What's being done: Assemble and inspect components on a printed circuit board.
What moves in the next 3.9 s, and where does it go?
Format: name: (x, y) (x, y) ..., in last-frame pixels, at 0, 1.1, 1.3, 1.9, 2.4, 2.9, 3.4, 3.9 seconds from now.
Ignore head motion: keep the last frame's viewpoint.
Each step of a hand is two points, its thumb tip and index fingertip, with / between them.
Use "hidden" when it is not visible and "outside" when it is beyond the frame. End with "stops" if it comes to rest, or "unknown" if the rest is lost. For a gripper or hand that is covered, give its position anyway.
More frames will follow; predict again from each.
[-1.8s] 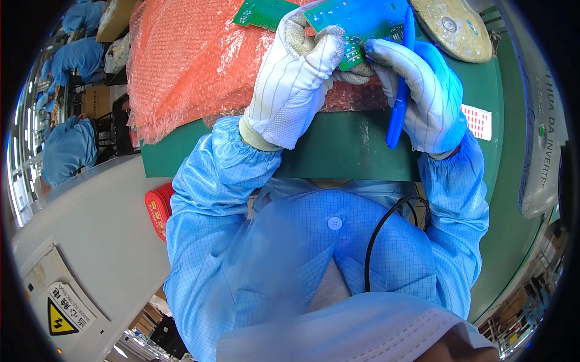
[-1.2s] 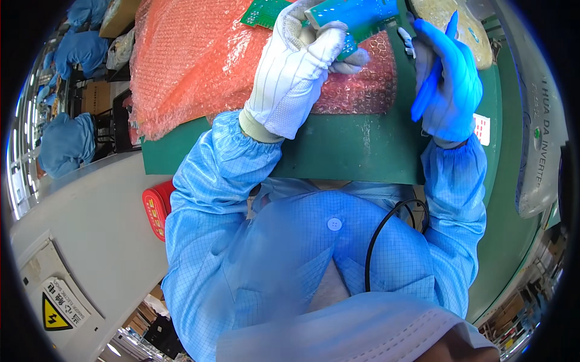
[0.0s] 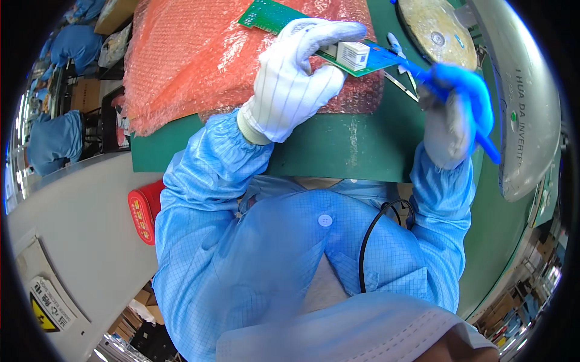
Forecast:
green circuit board with white relay: (358, 57) (361, 76) (361, 76) (358, 37) (359, 42) (362, 47) (365, 46) (479, 86)
green circuit board with white relay: (270, 17) (270, 17) (270, 17) (270, 17) (270, 17) (270, 17) (270, 17) (243, 8)
blue pen: (446, 98) (431, 67) (429, 68) (442, 67) (459, 102) (457, 101) (473, 95) (497, 142)
left hand: (329, 70)/(355, 33) (331, 73)/(363, 37) (338, 78)/(367, 39) (319, 55)/(328, 1) (340, 58)/(317, 11) (344, 60)/(320, 15) (346, 58)/(326, 15) (303, 20)/outside
right hand: (460, 85)/(435, 65) (416, 50)/(400, 32) (416, 56)/(402, 35) (420, 55)/(412, 34) (448, 73)/(441, 51) (449, 75)/(440, 58) (464, 64)/(448, 48) (505, 94)/(507, 84)

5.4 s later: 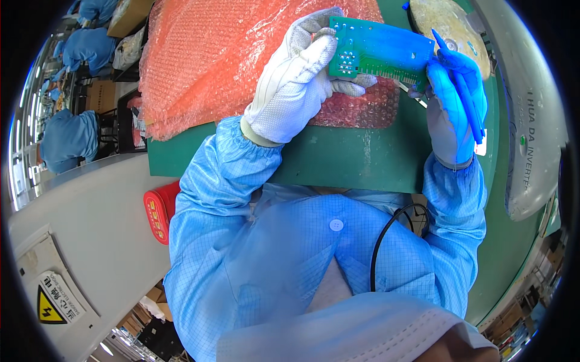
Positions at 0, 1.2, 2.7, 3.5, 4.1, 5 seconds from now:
green circuit board with white relay: (379, 52) (378, 55) (373, 85) (370, 55) (372, 67) (379, 60)
blue pen: (459, 86) (459, 95) (447, 80) (455, 84) (455, 84) (462, 91)
left hand: (323, 36)/(339, 14) (342, 52)/(337, 22) (358, 97)/(373, 61) (327, 74)/(338, 9) (346, 63)/(327, 30) (302, 34)/(339, 33)
right hand: (434, 72)/(435, 50) (433, 76)/(442, 57) (430, 64)/(416, 48) (432, 74)/(426, 53) (440, 75)/(430, 49) (444, 77)/(442, 52)

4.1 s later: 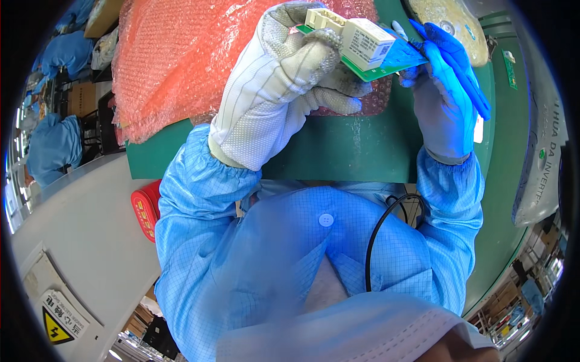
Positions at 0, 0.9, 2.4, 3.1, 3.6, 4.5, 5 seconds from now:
green circuit board with white relay: (364, 49) (369, 41) (320, 33) (326, 57) (339, 41) (354, 63) (377, 79)
blue pen: (455, 70) (463, 77) (470, 72) (404, 72) (400, 66) (448, 91) (445, 98)
metal tweezers: (406, 79) (406, 79) (406, 79) hidden hidden (418, 46) (415, 45)
left hand: (332, 44)/(308, 8) (277, 13)/(323, 11) (349, 48)/(341, 12) (364, 69)/(367, 37) (385, 76)/(377, 20) (395, 83)/(394, 42) (403, 101)/(387, 29)
right hand: (439, 59)/(427, 30) (444, 62)/(442, 34) (439, 48)/(432, 25) (405, 73)/(396, 60) (401, 67)/(396, 57) (423, 64)/(433, 42) (418, 72)/(427, 44)

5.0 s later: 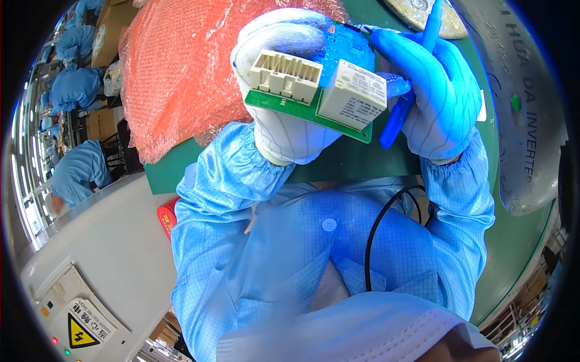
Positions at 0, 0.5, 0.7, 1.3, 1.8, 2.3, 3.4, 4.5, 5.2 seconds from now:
green circuit board with white relay: (324, 77) (333, 96) (339, 96) (333, 96) (334, 107) (344, 115) (354, 119) (336, 118) (326, 107)
blue pen: (413, 77) (419, 79) (424, 72) (415, 76) (423, 89) (428, 90) (420, 86) (427, 91) (425, 94)
metal tweezers: (368, 30) hidden hidden hidden (375, 55) (381, 52) (371, 59) (381, 54) (375, 59)
left hand: (368, 91)/(306, 27) (361, 102)/(319, 53) (371, 103)/(329, 56) (365, 105)/(330, 67) (364, 109)/(345, 80) (363, 122)/(325, 72) (363, 125)/(354, 84) (359, 128)/(342, 78) (394, 124)/(376, 88)
right hand: (379, 57)/(375, 24) (378, 74)/(373, 32) (380, 79)/(375, 34) (385, 77)/(376, 39) (392, 80)/(389, 52) (379, 86)/(373, 52) (374, 98)/(375, 64) (383, 82)/(389, 50) (391, 90)/(389, 63)

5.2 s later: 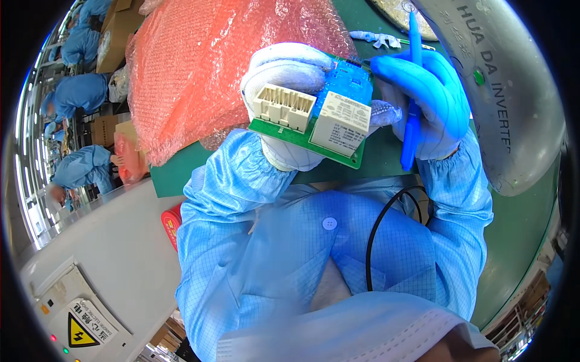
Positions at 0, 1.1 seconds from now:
blue pen: (414, 92) (399, 85)
left hand: (386, 122)/(368, 89) (355, 105)/(362, 88)
right hand: (383, 91)/(379, 65) (381, 96)/(370, 57)

